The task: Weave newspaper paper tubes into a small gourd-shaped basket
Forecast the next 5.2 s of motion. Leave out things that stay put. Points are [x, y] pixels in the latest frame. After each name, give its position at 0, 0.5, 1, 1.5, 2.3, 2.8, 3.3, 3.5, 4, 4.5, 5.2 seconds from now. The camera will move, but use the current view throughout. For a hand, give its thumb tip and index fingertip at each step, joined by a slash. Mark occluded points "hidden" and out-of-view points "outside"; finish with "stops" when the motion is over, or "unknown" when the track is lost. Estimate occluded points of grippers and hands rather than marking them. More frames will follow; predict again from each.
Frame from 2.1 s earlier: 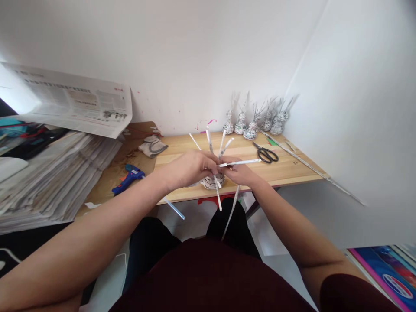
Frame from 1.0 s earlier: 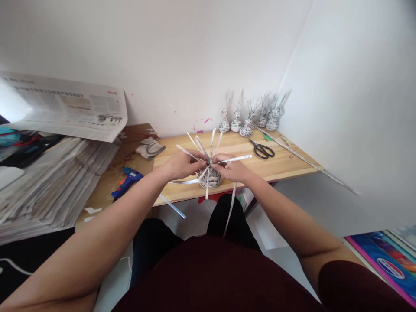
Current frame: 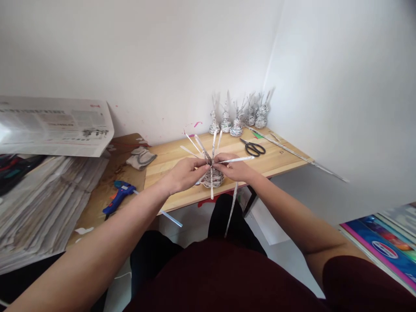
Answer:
woven newspaper gourd basket: [212, 177] [214, 176] [215, 177] [214, 177] [211, 177] [210, 177] [208, 176] [207, 176] [205, 177] [202, 174] [192, 170]
left hand: [212, 169]/[216, 172] [197, 166]/[200, 170] [204, 163]/[209, 167] [203, 163]/[208, 163] [206, 167]/[206, 170] [206, 172]/[205, 169] [206, 166]/[203, 164] [205, 167]/[202, 165] [203, 166]/[200, 167] [195, 164]/[192, 168] [190, 163]/[190, 166]
right hand: [214, 166]/[217, 168] [216, 167]/[217, 170] [217, 167]/[218, 170] [216, 167]/[216, 170] [213, 167]/[212, 169] [210, 166]/[209, 169] [209, 165]/[208, 167] [209, 162]/[208, 165] [207, 168]/[207, 164] [219, 165]/[215, 167] [212, 167]/[205, 163]

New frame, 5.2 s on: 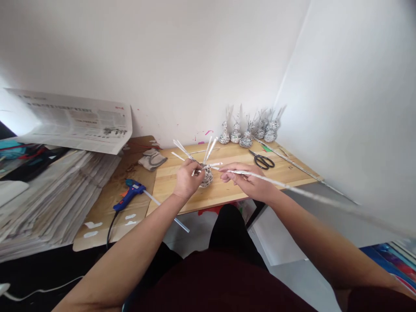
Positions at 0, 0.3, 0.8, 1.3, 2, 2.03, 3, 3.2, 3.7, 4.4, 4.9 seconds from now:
right hand: [227, 175]/[219, 170] [227, 165]/[221, 165] [214, 193]/[211, 186] [223, 169]/[221, 167] [212, 182]/[218, 184] [211, 185]/[215, 186] [209, 180]/[206, 179] [209, 169]/[208, 167] [206, 172]/[206, 169] [203, 166]/[204, 166] [203, 163]/[205, 162]

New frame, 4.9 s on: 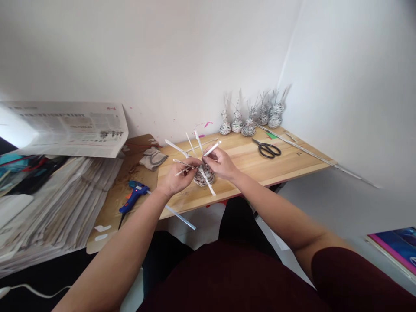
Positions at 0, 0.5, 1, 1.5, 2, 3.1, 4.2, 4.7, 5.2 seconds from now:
left hand: [196, 170]/[201, 166] [197, 170]/[201, 168] [200, 163]/[199, 164] [200, 159]/[199, 162] [203, 160]/[203, 164] [203, 160]/[202, 163] [205, 157]/[204, 161] [210, 160]/[206, 157] [207, 161]/[208, 158]
right hand: [203, 158]/[205, 157] [203, 158]/[205, 157] [205, 156]/[206, 155] [207, 154]/[209, 152] [207, 163]/[205, 164] [208, 155]/[207, 157] [211, 164]/[206, 151] [209, 166]/[210, 167] [214, 160]/[218, 164]

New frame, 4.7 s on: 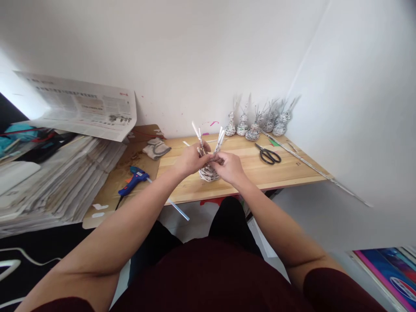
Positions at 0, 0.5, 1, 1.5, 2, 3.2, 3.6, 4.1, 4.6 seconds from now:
woven newspaper gourd basket: [209, 171] [211, 169] [211, 170] [209, 173] [208, 173] [62, 204] [43, 227] [80, 246] [105, 250]
left hand: [212, 157]/[209, 154] [210, 157]/[210, 155] [205, 156]/[208, 159] [208, 161]/[207, 162] [205, 161]/[205, 164] [8, 203]/[6, 205] outside [66, 247]/[69, 243] [99, 241]/[107, 235]
right hand: [210, 162]/[211, 163] [216, 157]/[220, 161] [216, 158]/[219, 163] [212, 158]/[214, 163] [212, 158]/[213, 162] [163, 181]/[163, 180] [116, 203]/[117, 204] [66, 232]/[65, 225] [108, 236]/[104, 241]

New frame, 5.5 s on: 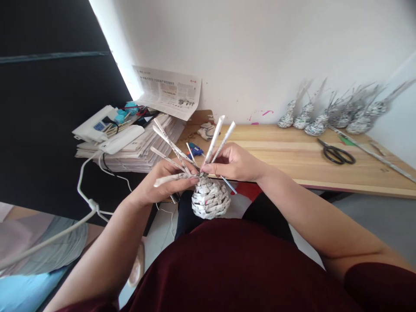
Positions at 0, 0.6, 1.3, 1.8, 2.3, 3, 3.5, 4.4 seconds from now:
woven newspaper gourd basket: [210, 196] [214, 197] [210, 195] [203, 197] [207, 196] [200, 194] [169, 179] [162, 195]
left hand: [199, 180]/[196, 178] [199, 180]/[197, 176] [195, 172]/[193, 168] [196, 171]/[190, 173] [195, 173]/[193, 171] [190, 175]/[188, 176] [148, 180]/[149, 178] [137, 197]/[136, 197]
right hand: [202, 172]/[205, 173] [193, 169]/[200, 170] [193, 165]/[202, 167] [196, 172]/[202, 170] [194, 166]/[204, 170] [184, 168]/[188, 173] [183, 149]/[183, 160] [181, 156]/[188, 162]

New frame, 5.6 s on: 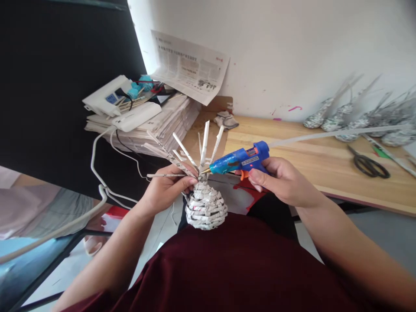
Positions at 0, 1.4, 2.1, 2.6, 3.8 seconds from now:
woven newspaper gourd basket: [205, 205] [207, 192] [193, 183] [189, 174] [257, 187]
blue hot glue gun: [244, 160] hidden [266, 135] [212, 140] [241, 151]
left hand: [197, 178]/[196, 178] [204, 181]/[200, 181] [183, 168]/[177, 170] [173, 160]/[170, 161] [248, 166]/[240, 163]

